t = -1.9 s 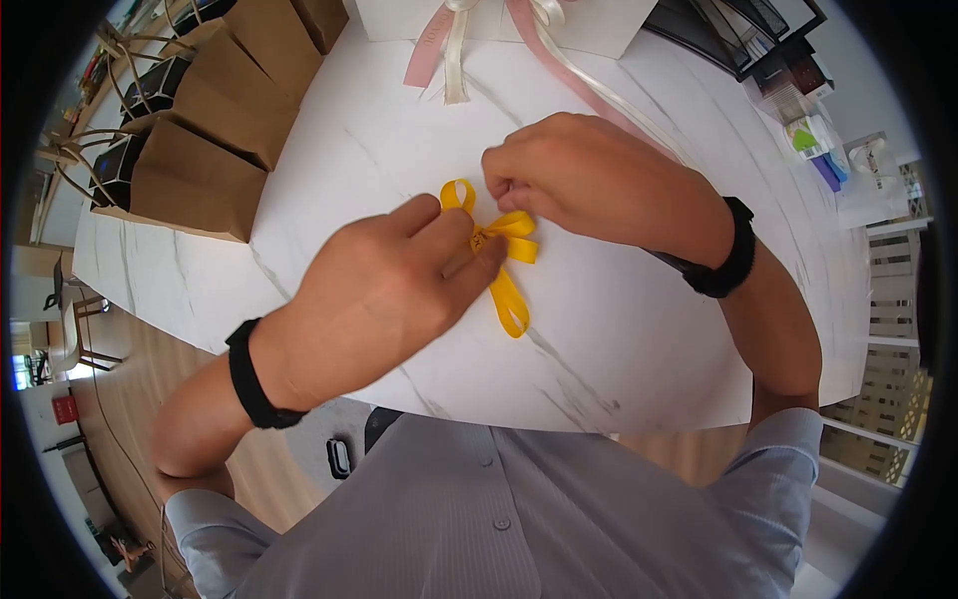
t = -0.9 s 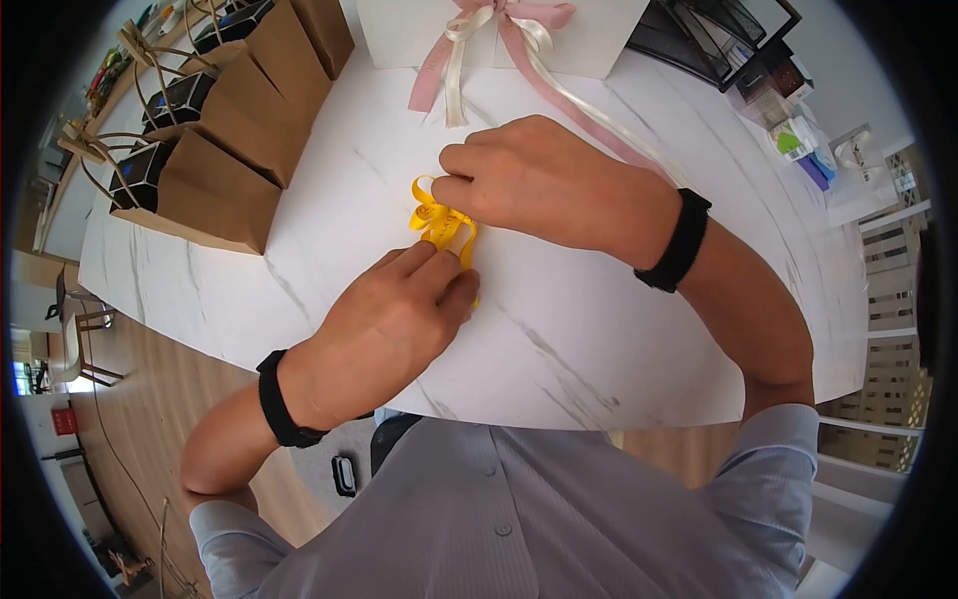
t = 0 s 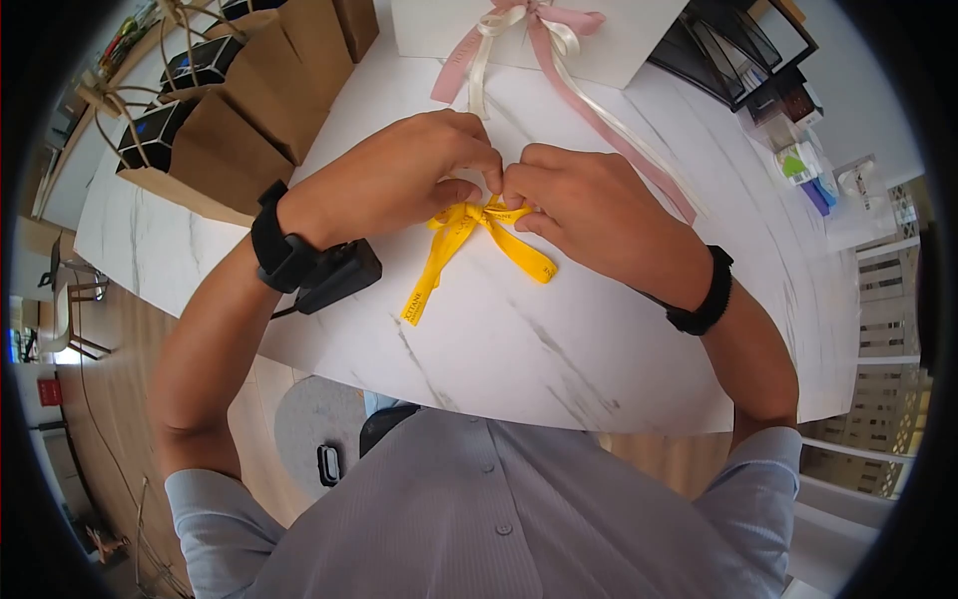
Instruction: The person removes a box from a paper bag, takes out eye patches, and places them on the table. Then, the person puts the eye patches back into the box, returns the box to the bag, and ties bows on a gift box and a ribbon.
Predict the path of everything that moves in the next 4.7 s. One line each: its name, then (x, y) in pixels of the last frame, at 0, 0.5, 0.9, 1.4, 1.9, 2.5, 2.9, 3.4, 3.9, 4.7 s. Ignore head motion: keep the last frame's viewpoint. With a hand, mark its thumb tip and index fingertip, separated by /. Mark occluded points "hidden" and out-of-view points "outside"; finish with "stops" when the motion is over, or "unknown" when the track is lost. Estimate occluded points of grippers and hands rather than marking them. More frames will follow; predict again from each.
yellow ribbon bow: (476, 214) (475, 224) (473, 233) (473, 236) (468, 246) (475, 234) (483, 226) (480, 199) (500, 74) (510, 105)
left hand: (473, 189)/(485, 183) (463, 232)/(481, 218) (446, 215)/(472, 203) (449, 207)/(461, 203) (399, 254)/(394, 230) (443, 336)/(445, 281) (446, 305)/(445, 271) (446, 280)/(455, 229) (484, 92)/(456, 56) (497, 91)/(493, 54)
right hand: (527, 219)/(522, 195) (521, 217)/(517, 206) (511, 239)/(515, 230) (516, 242)/(526, 239) (555, 255)/(558, 235) (554, 313)/(540, 283) (501, 222)/(506, 197) (498, 221)/(505, 189) (504, 86)/(507, 73) (535, 78)/(533, 57)

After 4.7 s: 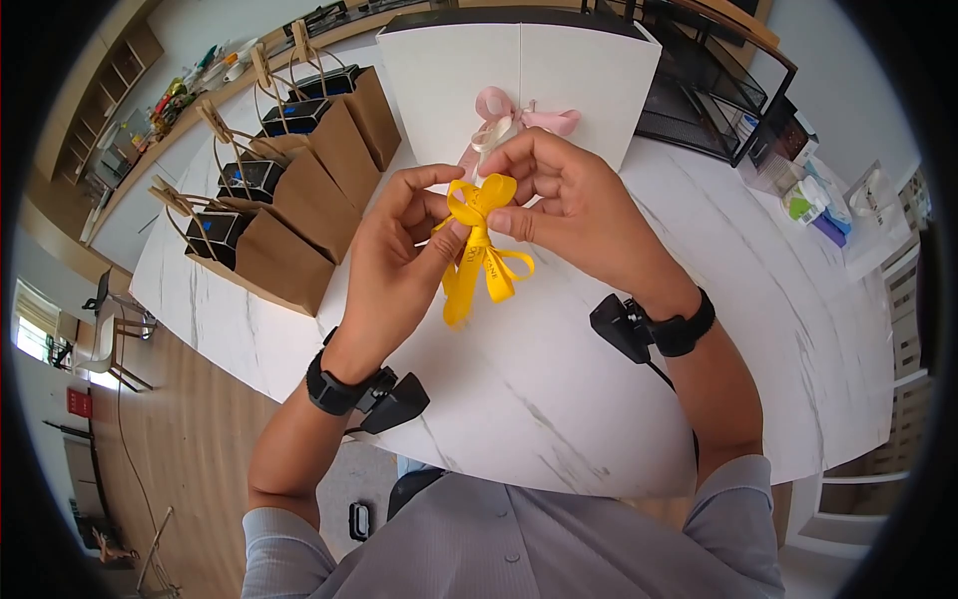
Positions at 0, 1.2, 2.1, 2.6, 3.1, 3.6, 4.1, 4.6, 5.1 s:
yellow ribbon bow: (477, 232) (479, 235) (464, 272) (443, 233) (437, 218) (440, 212) (435, 206) (447, 213) (463, 213)
left hand: (467, 221)/(465, 187) (466, 223)/(455, 212) (437, 277)/(458, 240) (424, 232)/(381, 187) (424, 227)/(402, 207) (446, 221)/(424, 205) (433, 205)/(415, 188) (434, 197)/(423, 188) (441, 192)/(461, 199)
right hand: (490, 210)/(492, 188) (488, 242)/(488, 228) (489, 263)/(483, 253) (469, 211)/(480, 181) (459, 212)/(450, 184) (460, 200)/(490, 180) (480, 201)/(488, 181) (485, 217)/(471, 191) (510, 217)/(471, 192)

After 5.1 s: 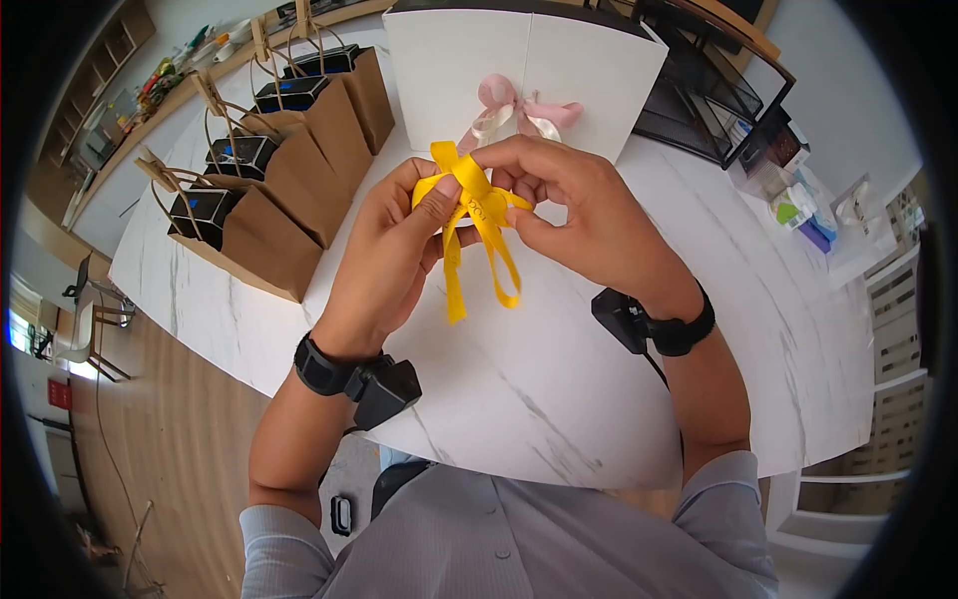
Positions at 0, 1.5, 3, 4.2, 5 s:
yellow ribbon bow: (470, 196) (457, 197) (472, 208) (468, 219) (477, 228)
left hand: (449, 173)/(467, 183) (451, 196)/(459, 186) (471, 199)/(476, 199) (481, 231)/(484, 221) (474, 221)/(474, 212)
right hand: (516, 203)/(480, 176) (492, 204)/(496, 190) (498, 218)/(494, 198) (489, 221)/(489, 214) (490, 216)/(491, 207)

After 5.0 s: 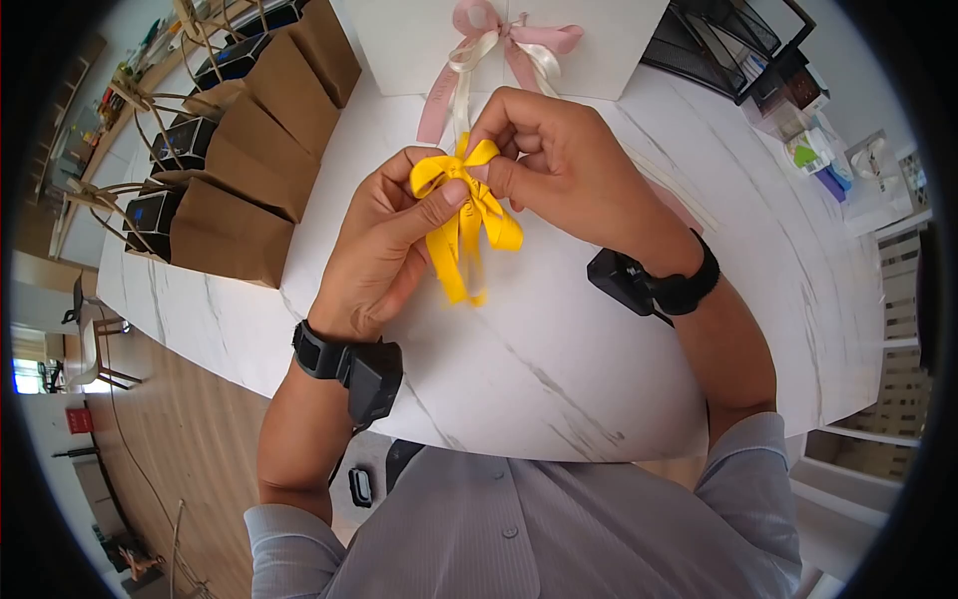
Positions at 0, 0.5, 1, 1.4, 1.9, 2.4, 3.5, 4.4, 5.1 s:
yellow ribbon bow: (465, 183) (462, 176) (488, 214) (488, 214) (488, 213) (471, 218) (450, 213) (406, 181) (451, 181)
left hand: (460, 174)/(460, 162) (457, 181)/(434, 157) (496, 216)/(481, 185) (489, 212)/(474, 182) (489, 210)/(477, 183) (481, 206)/(465, 192) (460, 178)/(458, 192) (398, 142)/(399, 160) (457, 170)/(445, 168)
right hand: (481, 166)/(480, 155) (492, 147)/(474, 137) (502, 195)/(478, 168) (503, 185)/(491, 174) (505, 203)/(501, 209) (484, 171)/(503, 211) (492, 134)/(463, 173) (452, 176)/(474, 182) (487, 198)/(487, 203)

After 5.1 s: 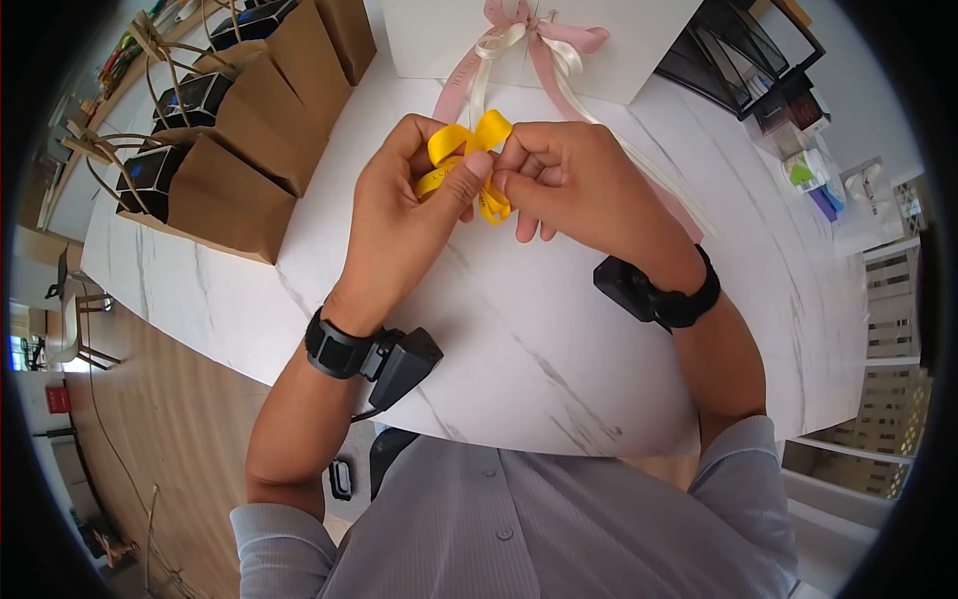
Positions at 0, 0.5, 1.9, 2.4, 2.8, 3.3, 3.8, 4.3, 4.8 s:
yellow ribbon bow: (474, 162) (479, 170) (484, 173) (484, 167) (480, 157) (480, 159) (482, 155) (488, 172) (505, 183)
left hand: (486, 149)/(470, 148) (503, 192)/(475, 153) (509, 200)/(487, 156) (510, 178)/(492, 152) (491, 157)/(485, 136) (495, 167)/(490, 147) (492, 164)/(494, 143) (504, 176)/(494, 164) (521, 195)/(510, 172)
right hand: (508, 182)/(507, 188) (518, 157)/(528, 156) (525, 168)/(515, 142) (516, 169)/(503, 141) (519, 163)/(516, 124) (542, 151)/(537, 116) (527, 146)/(512, 106) (555, 139)/(532, 124) (527, 130)/(513, 109)

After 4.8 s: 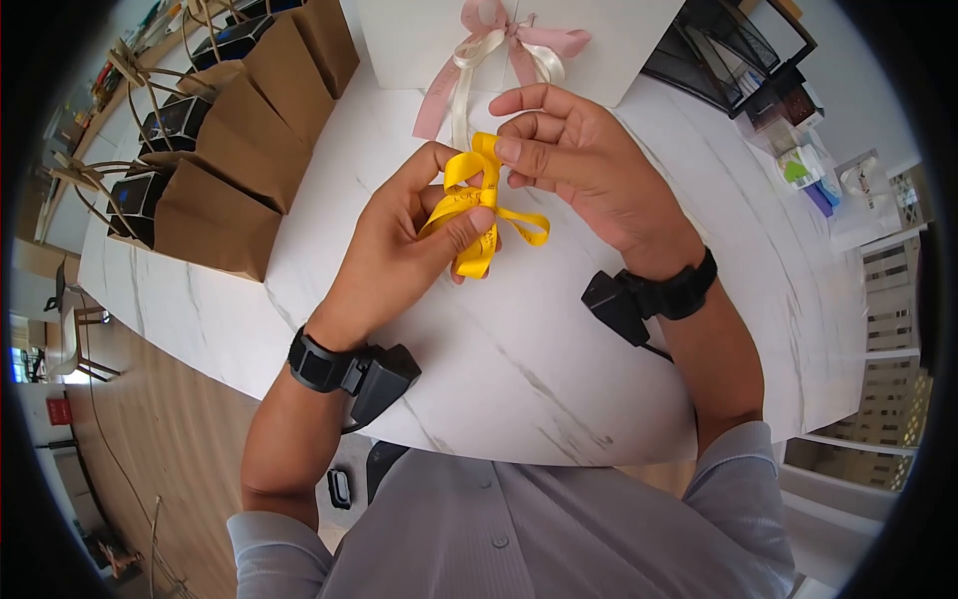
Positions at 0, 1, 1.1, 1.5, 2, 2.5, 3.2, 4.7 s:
yellow ribbon bow: (482, 198) (440, 179) (442, 177) (448, 177) (455, 186) (467, 196) (482, 197) (493, 166)
left hand: (497, 210)/(488, 186) (429, 154)/(431, 161) (434, 156)/(434, 159) (443, 161)/(444, 159) (431, 165)/(442, 166) (447, 188)/(444, 182) (517, 247)/(463, 183) (472, 191)/(481, 150)
right hand: (502, 142)/(490, 119) (484, 156)/(465, 152) (473, 162)/(468, 149) (488, 191)/(480, 153) (488, 184)/(485, 166) (497, 183)/(490, 180) (503, 194)/(515, 188) (517, 156)/(525, 163)

